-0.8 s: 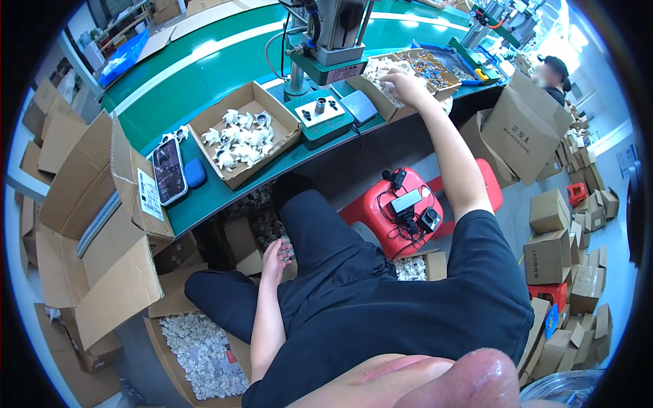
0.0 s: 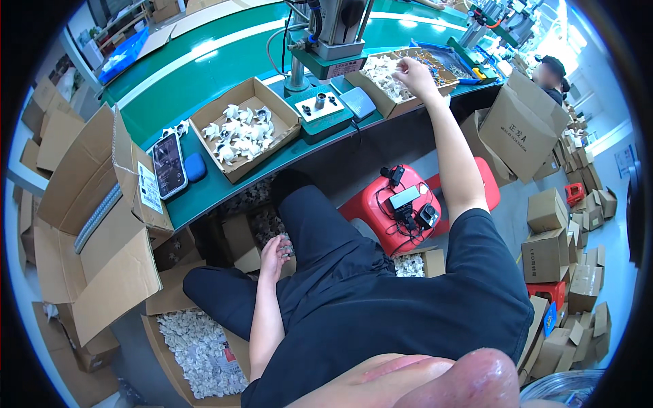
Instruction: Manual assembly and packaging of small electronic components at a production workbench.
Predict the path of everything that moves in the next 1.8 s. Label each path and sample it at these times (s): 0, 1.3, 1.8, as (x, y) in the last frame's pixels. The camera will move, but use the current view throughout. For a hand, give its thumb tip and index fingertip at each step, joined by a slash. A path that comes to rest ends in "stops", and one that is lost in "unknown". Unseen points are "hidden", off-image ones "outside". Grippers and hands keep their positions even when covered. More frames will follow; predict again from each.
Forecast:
small white plastic part: (397, 65) (328, 93) (334, 80)
right hand: (392, 75)/(398, 68) (325, 88)/(329, 94) (339, 74)/(338, 75)

